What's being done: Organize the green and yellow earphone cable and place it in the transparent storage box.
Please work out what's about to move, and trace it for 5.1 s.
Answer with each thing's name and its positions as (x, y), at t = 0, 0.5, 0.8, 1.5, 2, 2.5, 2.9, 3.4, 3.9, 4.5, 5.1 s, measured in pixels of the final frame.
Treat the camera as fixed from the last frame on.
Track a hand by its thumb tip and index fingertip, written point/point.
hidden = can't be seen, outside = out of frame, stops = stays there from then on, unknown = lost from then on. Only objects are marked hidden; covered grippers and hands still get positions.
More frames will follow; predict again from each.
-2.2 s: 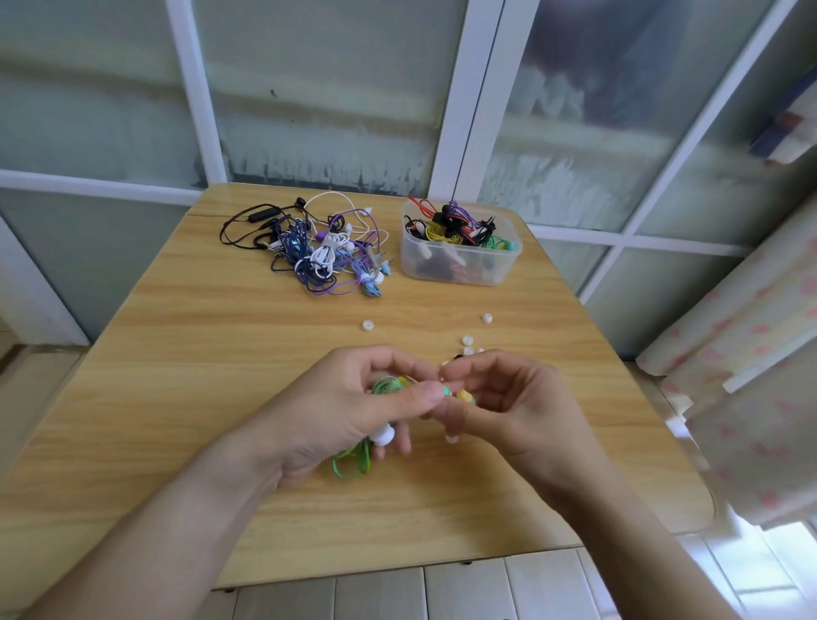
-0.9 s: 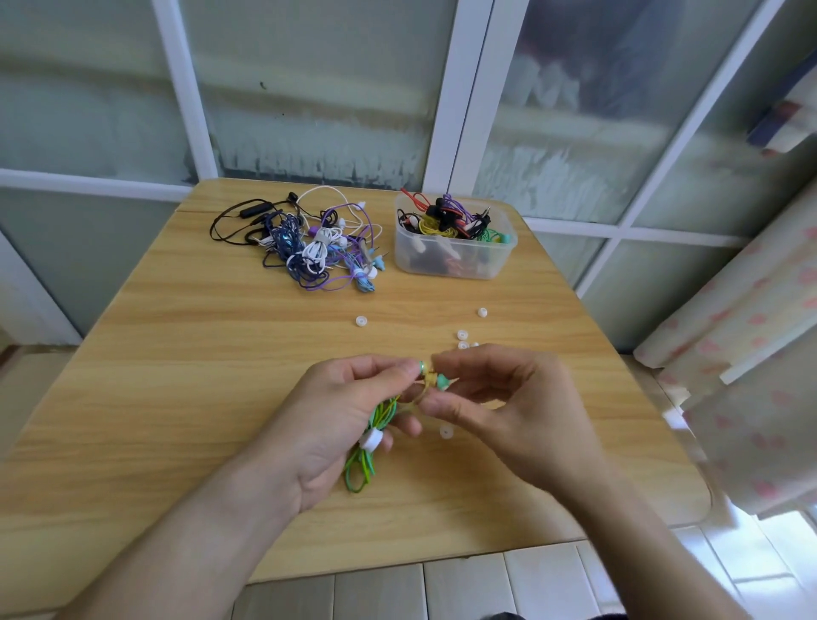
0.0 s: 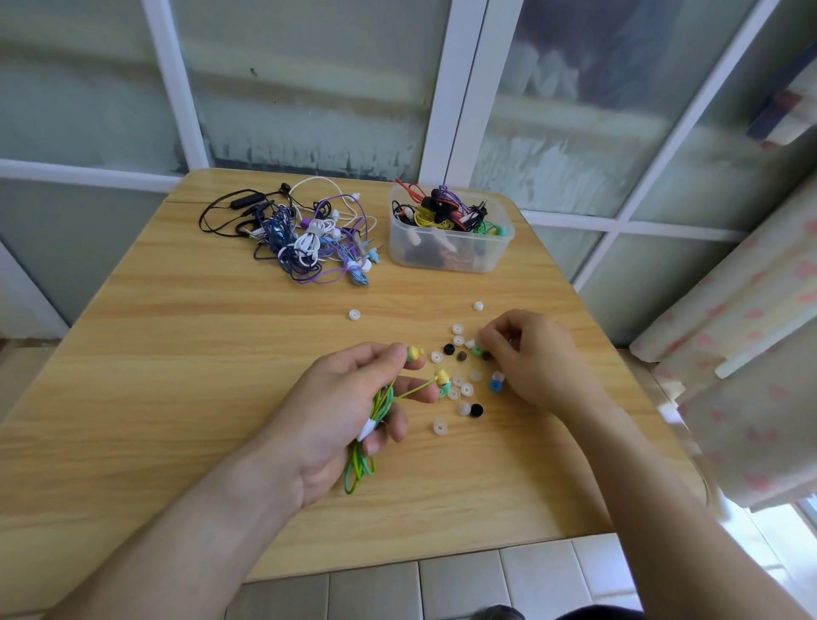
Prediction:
green and yellow earphones: (370, 423) (364, 424) (370, 424) (367, 377) (370, 381) (374, 382) (355, 357) (338, 450) (349, 365) (358, 425) (358, 417)
green ear tip: (479, 350) (459, 351) (441, 353) (439, 364) (442, 377) (439, 388) (411, 351) (405, 370) (400, 348) (401, 360) (389, 355)
left hand: (405, 351)/(422, 370) (405, 353)/(421, 367) (420, 358)/(434, 352) (417, 361)/(428, 350) (422, 368)/(436, 363) (423, 375)/(442, 372) (389, 342)/(407, 341) (397, 361)/(403, 372) (388, 343)/(401, 342) (395, 354)/(403, 358) (392, 339)/(404, 357)
right hand: (482, 328)/(484, 340) (498, 306)/(497, 306) (452, 365)/(444, 351) (448, 372)/(441, 355) (447, 388)/(441, 371) (444, 398)/(442, 384) (423, 367)/(404, 345) (416, 381)/(410, 356) (453, 349)/(454, 331) (469, 378)/(469, 378) (438, 368)/(445, 374)

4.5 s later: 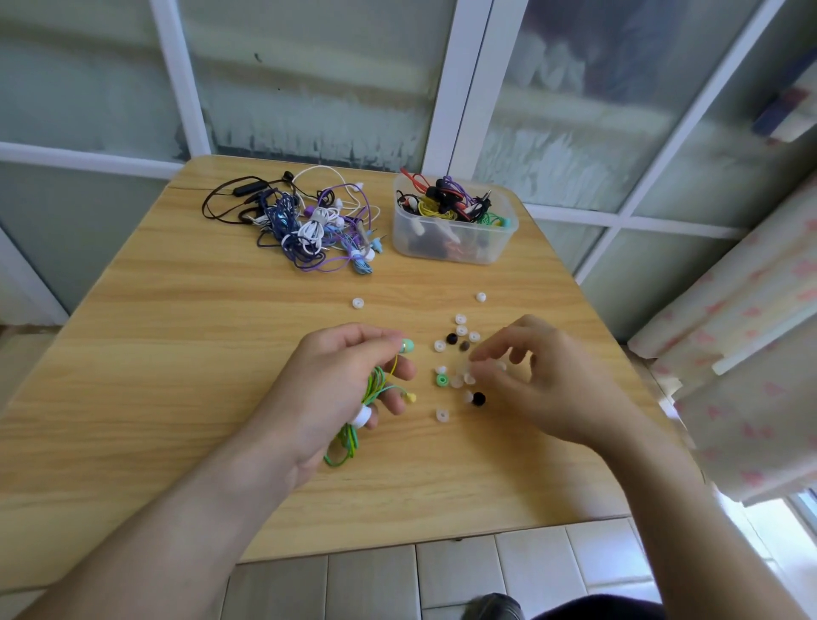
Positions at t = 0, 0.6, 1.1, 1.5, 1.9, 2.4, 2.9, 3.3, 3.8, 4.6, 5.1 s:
green and yellow earphones: (363, 410) (363, 402) (374, 375) (370, 396) (372, 358) (372, 410) (365, 420) (364, 441) (378, 358) (367, 351) (355, 345)
green ear tip: (407, 345) (397, 340) (384, 306) (398, 322) (408, 340) hidden hidden hidden hidden hidden hidden
green ear tip: (442, 380) (443, 370) (445, 361) (446, 353) (447, 343) (454, 352) (439, 350) (439, 368) (445, 358) (419, 347) (418, 335)
left hand: (399, 341)/(408, 345) (398, 326)/(409, 344) (397, 333)/(412, 313) (426, 344)/(417, 338) (431, 344)/(425, 338) (426, 347)/(438, 350) (418, 339)/(423, 345) (426, 357)/(424, 368) (435, 351)/(434, 358) (404, 338)/(405, 354) (401, 321)/(407, 335)
right hand: (472, 366)/(472, 367) (442, 355)/(450, 361) (449, 377)/(444, 355) (435, 359)/(423, 356) (445, 353)/(434, 335) (445, 374)/(456, 348) (450, 355)/(439, 341) (445, 379)/(435, 361) (463, 388)/(429, 349) (424, 351)/(419, 336) (422, 353)/(421, 323)

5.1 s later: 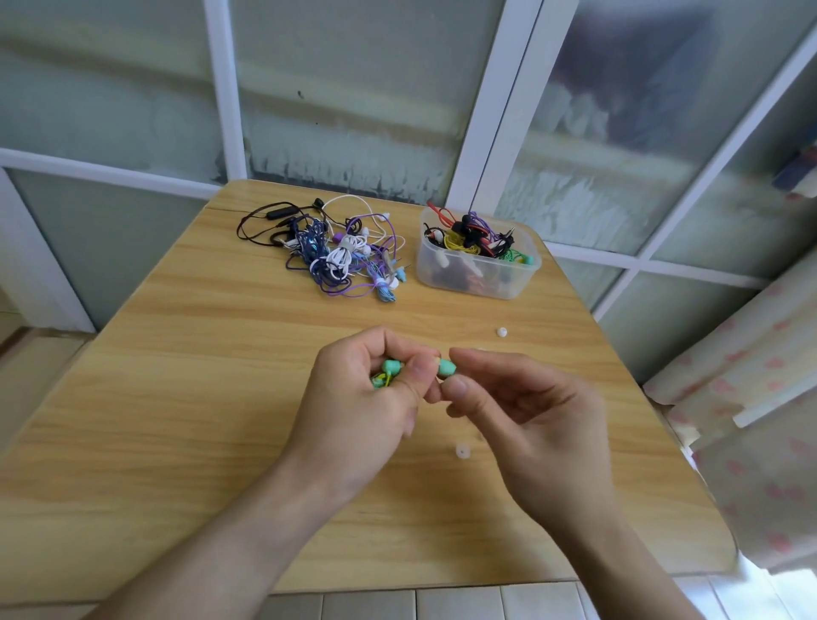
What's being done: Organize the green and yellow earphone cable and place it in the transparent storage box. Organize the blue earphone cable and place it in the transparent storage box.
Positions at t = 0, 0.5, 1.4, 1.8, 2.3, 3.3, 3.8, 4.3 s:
green and yellow earphones: (387, 375) (411, 397) (403, 424) (406, 374) (506, 245) stops
light blue earphones: (388, 286) (388, 286) (388, 286) (388, 286) (388, 286) (370, 266) (386, 236) (371, 275)
green ear tip: (447, 368) (475, 407) (460, 352) hidden hidden hidden hidden hidden
left hand: (430, 353)/(435, 367) (466, 393)/(458, 405) (422, 347)/(438, 353) (403, 309)/(405, 302) (409, 299)/(395, 264) (357, 315)/(355, 312) (361, 309)/(361, 310) (406, 309)/(393, 281)
right hand: (452, 387)/(452, 357) (487, 440)/(474, 404) (460, 365)/(462, 357) (396, 374)/(415, 333) (517, 249)/(510, 235) (369, 293)/(394, 289) (415, 208)/(403, 205) (409, 253)/(396, 262)

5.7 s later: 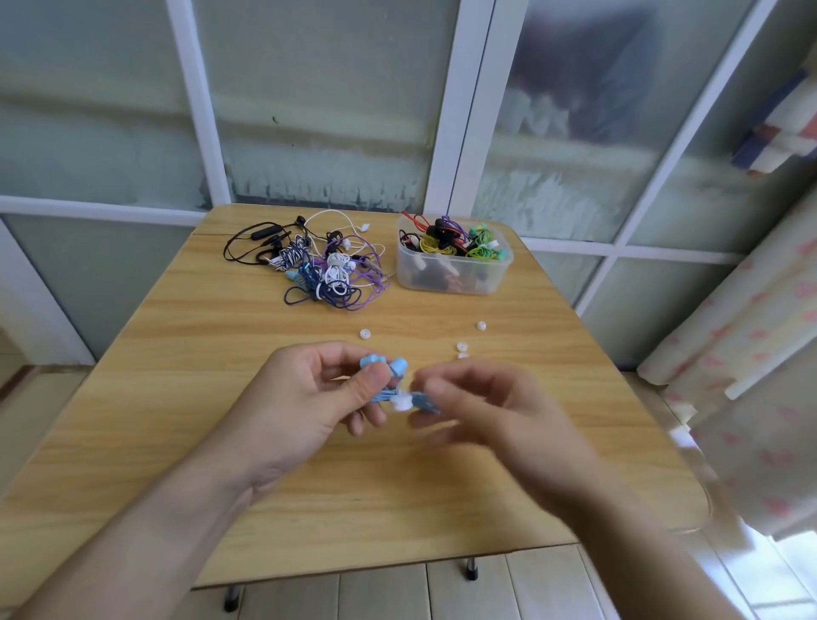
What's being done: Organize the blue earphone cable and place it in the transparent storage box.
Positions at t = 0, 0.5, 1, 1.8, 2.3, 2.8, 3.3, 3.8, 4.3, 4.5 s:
light blue earphones: (398, 396) (398, 424) (400, 445) (422, 424) (418, 411) (421, 418) (434, 443) (438, 426) (431, 416) (432, 398)
white ear tip: (497, 390) (497, 390) (497, 390) (463, 370) (435, 390) (437, 403) (437, 420) (437, 393) (437, 386) (433, 371)
left hand: (391, 371)/(396, 376) (396, 378)/(406, 393) (405, 422)/(420, 415) (430, 401)/(423, 383) (425, 399)/(427, 385) (424, 400)/(426, 393) (422, 412)/(429, 413) (433, 398)/(430, 393) (427, 386)/(431, 379) (427, 373)/(423, 356)
right hand: (431, 389)/(421, 388) (501, 399)/(495, 394) (505, 383)/(488, 375) (459, 384)/(467, 375) (443, 404)/(436, 389) (442, 414)/(437, 400) (441, 434)/(440, 423) (441, 398)/(438, 382) (444, 395)/(439, 389) (463, 368)/(457, 351)

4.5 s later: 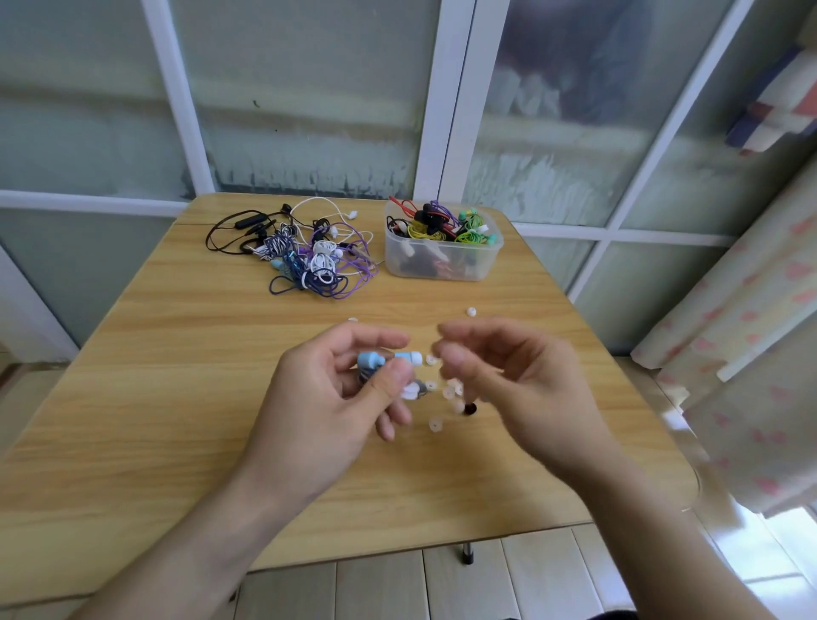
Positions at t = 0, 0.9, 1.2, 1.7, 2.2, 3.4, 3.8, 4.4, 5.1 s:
light blue earphones: (403, 384) (375, 380) (380, 393) (398, 401) (405, 410) (422, 452) (424, 439) (414, 411) (413, 412)
white ear tip: (416, 358) (375, 404) (374, 418) (386, 429) (380, 435) (380, 464) (380, 452) (382, 433) (382, 432)
white ear tip: hidden (460, 389) (458, 387) (417, 360) (419, 364) (430, 407) (427, 386) (422, 356) (425, 364)
left hand: (410, 360)/(407, 342) (372, 357)/(389, 347) (384, 365)/(398, 347) (404, 366)/(415, 352) (407, 366)/(413, 360) (412, 397)/(422, 403) (413, 386)/(408, 385) (411, 357)/(411, 357) (411, 368)/(409, 369)
right hand: (448, 353)/(442, 337) (466, 384)/(463, 388) (461, 383)/(462, 387) (417, 372)/(419, 358) (430, 378)/(422, 362) (436, 420)/(429, 401) (425, 394)/(425, 378) (429, 369)/(425, 348) (435, 380)/(428, 360)

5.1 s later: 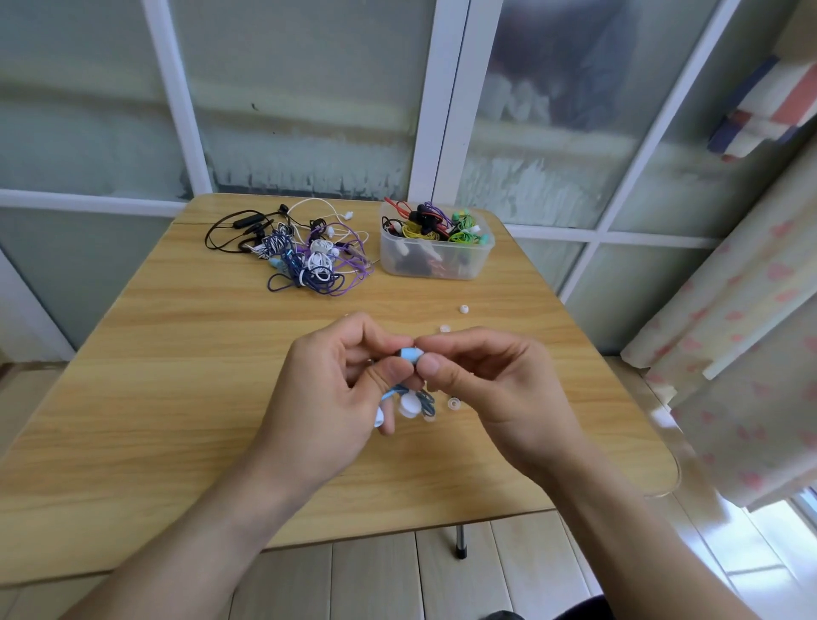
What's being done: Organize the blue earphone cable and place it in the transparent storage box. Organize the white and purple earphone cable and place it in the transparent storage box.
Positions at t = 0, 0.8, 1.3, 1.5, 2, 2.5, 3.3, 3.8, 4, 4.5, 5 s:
light blue earphones: (407, 400) (425, 323) (441, 272) (446, 256) (457, 221) stops
white bundled earphones: (318, 260) (318, 260) (318, 260) (318, 260) (318, 243) (353, 223) (391, 285) (425, 284) (434, 289) (343, 353) (353, 392)
purple earphones: (352, 263) (352, 263) (352, 263) (352, 263) (352, 263) (352, 263) (341, 286) (340, 300) stops
white ear tip: (419, 354) (402, 297) hidden hidden hidden hidden hidden hidden hidden hidden hidden
left hand: (406, 358)/(403, 359) (399, 297)/(400, 290) (337, 304)/(335, 302) (331, 309)/(331, 309) (320, 304)/(322, 310) (310, 297)/(314, 300) (348, 300)/(341, 288) (326, 287)/(329, 296) (303, 285)/(296, 274) (339, 300)/(360, 316) (379, 327)/(394, 349)
right hand: (429, 368)/(422, 350) (396, 324)/(392, 289) (452, 195)/(449, 210) (447, 202)/(445, 218) (315, 256)/(335, 260) (365, 231)/(359, 225) (370, 283)/(376, 281) (415, 275)/(416, 272) (417, 283)/(425, 276) (366, 338)/(354, 317) (430, 354)/(421, 354)

